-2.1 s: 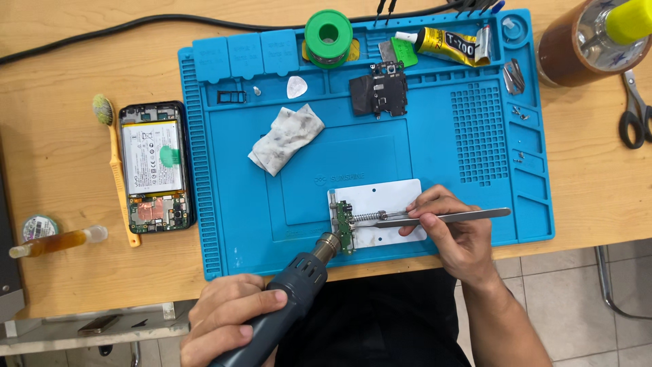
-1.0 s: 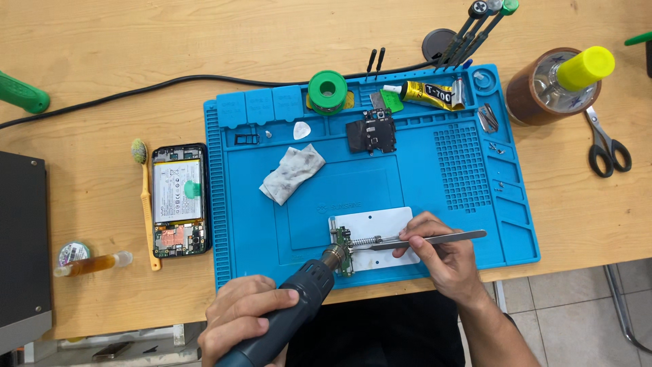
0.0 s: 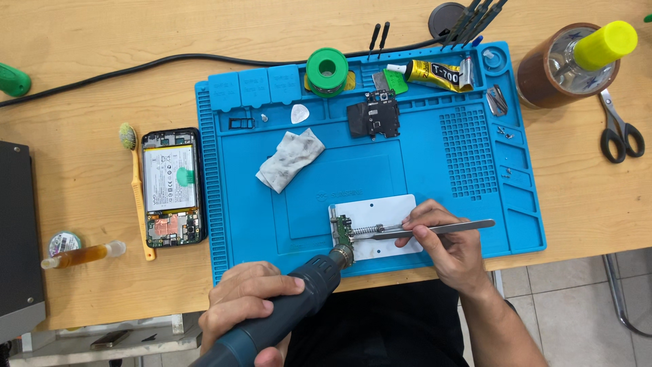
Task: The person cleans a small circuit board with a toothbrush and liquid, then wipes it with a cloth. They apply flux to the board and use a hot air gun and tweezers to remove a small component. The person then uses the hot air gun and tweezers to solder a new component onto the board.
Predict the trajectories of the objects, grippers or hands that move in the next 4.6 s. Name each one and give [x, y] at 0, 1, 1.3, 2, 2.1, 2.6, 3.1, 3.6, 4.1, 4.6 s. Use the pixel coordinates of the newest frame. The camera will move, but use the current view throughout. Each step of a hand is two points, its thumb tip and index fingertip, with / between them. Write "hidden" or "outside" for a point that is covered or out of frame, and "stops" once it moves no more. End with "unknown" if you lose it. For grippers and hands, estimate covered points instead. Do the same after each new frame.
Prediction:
dark blue hot air gun: [271, 321] [267, 310] [261, 314] [262, 313] [260, 313] [259, 316] [261, 317] [261, 316] [261, 314] [265, 311]
left hand: [267, 355]/[264, 306] [268, 337]/[264, 293] [254, 341]/[254, 298] [263, 338]/[261, 296] [259, 339]/[258, 297] [254, 343]/[254, 300] [257, 343]/[256, 300] [255, 344]/[255, 300] [260, 339]/[258, 298] [266, 331]/[265, 295]

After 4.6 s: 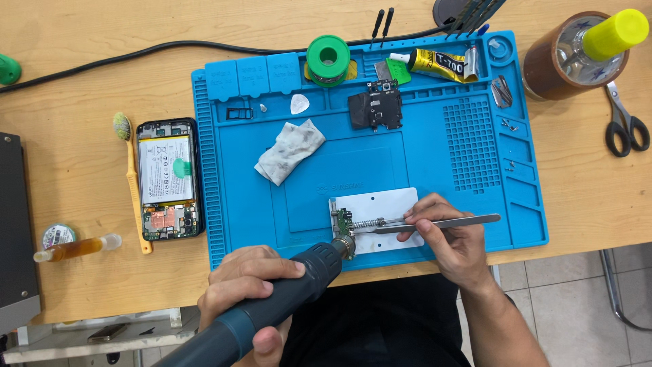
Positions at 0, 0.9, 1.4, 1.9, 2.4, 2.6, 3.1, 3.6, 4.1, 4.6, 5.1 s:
left hand: [265, 327]/[264, 289] [276, 319]/[274, 278] [267, 323]/[265, 284] [272, 317]/[269, 276] [265, 318]/[263, 282] [267, 320]/[264, 283] [264, 321]/[262, 284] [260, 322]/[259, 284] [255, 325]/[255, 287] [257, 329]/[255, 288] [259, 323]/[259, 284]

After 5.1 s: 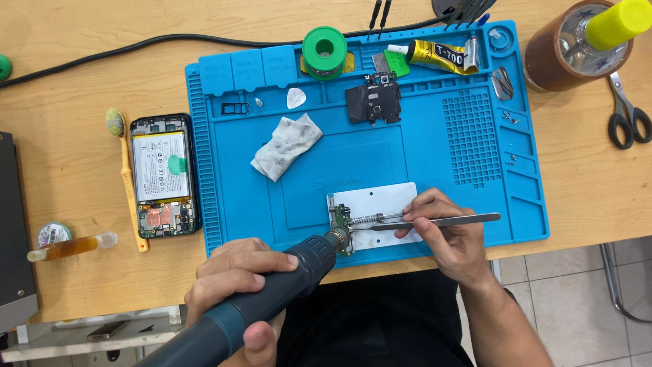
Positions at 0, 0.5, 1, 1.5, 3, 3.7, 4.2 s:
metal tweezers: [426, 223] [426, 223] [427, 225] [427, 225] [434, 217] [435, 216] [471, 219]
left hand: [255, 324]/[255, 284] [256, 321]/[256, 281] [256, 328]/[254, 286] [254, 330]/[254, 288] [255, 321]/[255, 279] [265, 316]/[264, 280] [243, 327]/[241, 278]
right hand: [417, 222]/[405, 221] [417, 222]/[404, 221] [417, 221]/[405, 222] [417, 221]/[405, 222] [427, 213]/[415, 211] [430, 211]/[418, 211] [466, 210]/[450, 215]

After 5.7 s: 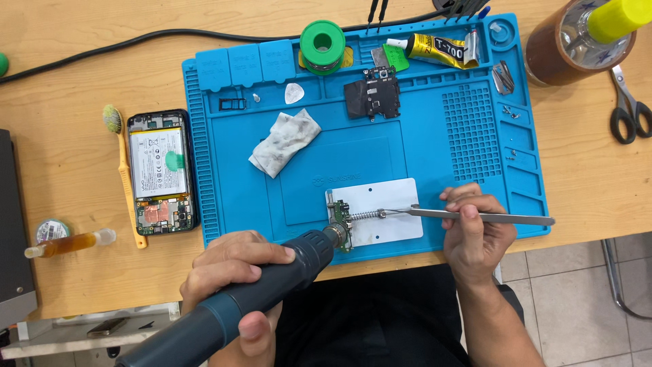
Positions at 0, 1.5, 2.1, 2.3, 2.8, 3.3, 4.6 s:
dark blue hot air gun: [249, 292] [256, 287] [262, 283] stops
metal tweezers: [470, 216] [427, 229] stops
left hand: [251, 317]/[250, 273] [263, 309]/[263, 272] [269, 309]/[267, 266] stops
right hand: [466, 207]/[452, 211] [416, 229]/[402, 220] stops

